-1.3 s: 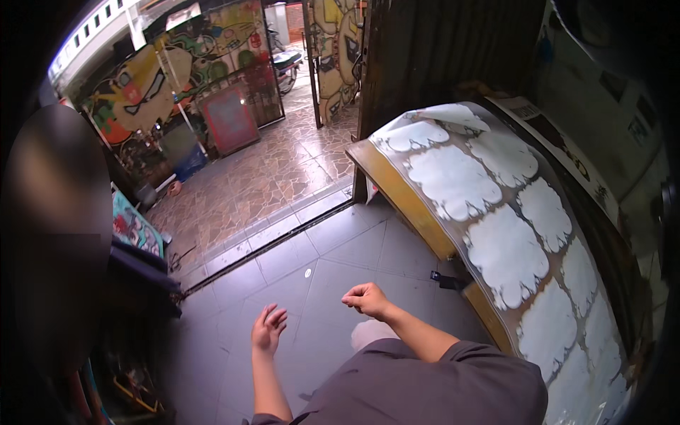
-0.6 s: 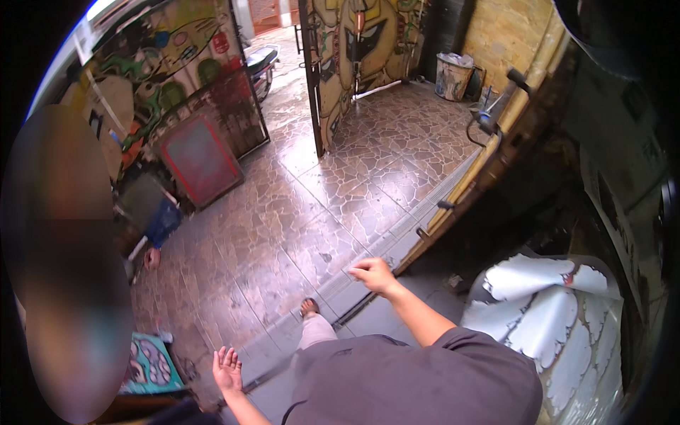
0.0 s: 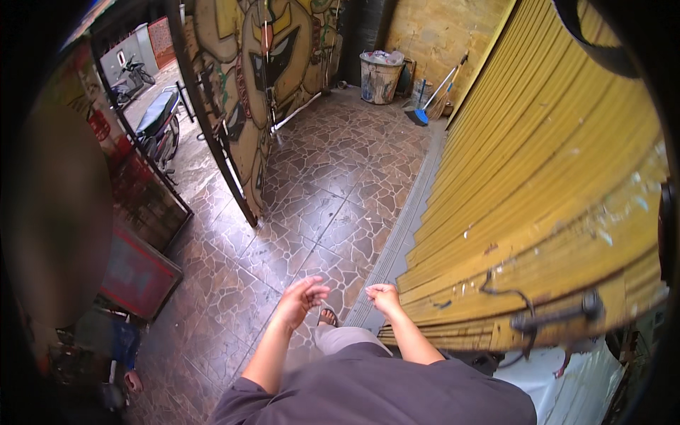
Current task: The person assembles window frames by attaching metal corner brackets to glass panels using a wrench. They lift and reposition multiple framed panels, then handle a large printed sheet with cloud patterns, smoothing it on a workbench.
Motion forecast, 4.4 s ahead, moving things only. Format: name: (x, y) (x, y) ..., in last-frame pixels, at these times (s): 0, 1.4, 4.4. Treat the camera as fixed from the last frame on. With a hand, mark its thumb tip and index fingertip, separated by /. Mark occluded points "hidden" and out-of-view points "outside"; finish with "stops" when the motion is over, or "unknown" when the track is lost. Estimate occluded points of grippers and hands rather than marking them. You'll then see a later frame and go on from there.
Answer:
left hand: (306, 277)/(317, 276) (346, 77)/(347, 82) (450, 48)/(453, 47)
right hand: (369, 286)/(369, 287) (405, 92)/(406, 94) (358, 13)/(361, 8)

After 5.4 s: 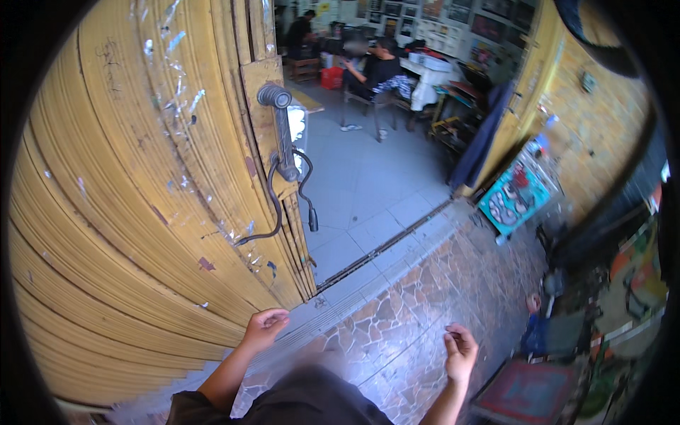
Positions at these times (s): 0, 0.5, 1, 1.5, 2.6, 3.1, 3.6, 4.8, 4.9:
large clear film sheet with white cloud prints: (297, 125) (297, 125) (297, 125) (258, 101) (243, 104) (246, 102) (251, 88) (217, 96) (170, 214)
left hand: (286, 321)/(287, 314) (363, 233)/(360, 231) (326, 199)/(328, 209) (260, 210)/(264, 214) (216, 283)/(224, 299) (188, 206)/(183, 227) (226, 162)/(211, 178) (236, 127)/(223, 134) unknown
right hand: (444, 338)/(447, 330) (429, 210)/(425, 203) (434, 142)/(430, 141) (332, 109)/(328, 107) (281, 112)/(269, 109) (281, 112)/(271, 108) (281, 111)/(271, 108) (275, 70)/(270, 66) (271, 69)/(267, 66)

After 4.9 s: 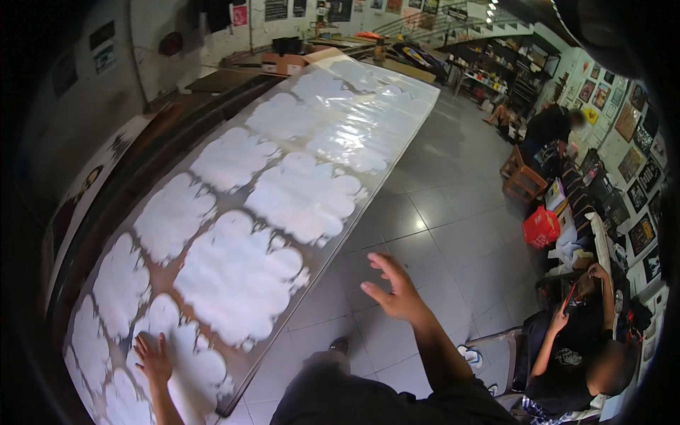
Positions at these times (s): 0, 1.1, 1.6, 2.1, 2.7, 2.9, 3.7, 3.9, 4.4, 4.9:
large clear film sheet with white cloud prints: (228, 207) (228, 207) (228, 207) (384, 78) (390, 75) (394, 73) (406, 69) (405, 70) (407, 65) (410, 63)
right hand: (365, 287)/(370, 256) (451, 131)/(445, 135) (437, 118)/(431, 128) (415, 107)/(410, 110) (433, 87)/(428, 85) (439, 74)/(435, 71) (431, 75)/(430, 73) (429, 77)/(427, 76) (432, 75)/(426, 71) (416, 68)/(412, 65)

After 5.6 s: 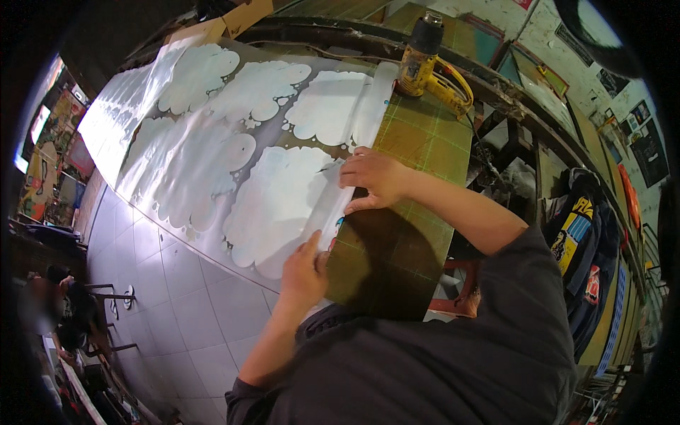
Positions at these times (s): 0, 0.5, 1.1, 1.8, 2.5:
large clear film sheet with white cloud prints: (228, 149) (225, 141) (210, 138) (200, 145) (189, 139)
left hand: (326, 257)/(318, 239) (322, 249)/(304, 236) (308, 245)/(292, 225) (305, 234)/(280, 210) (278, 216)/(250, 191)
right hand: (350, 209)/(350, 188) (303, 197)/(325, 185) (305, 197)/(314, 186) (292, 203)/(287, 186) (266, 194)/(259, 173)

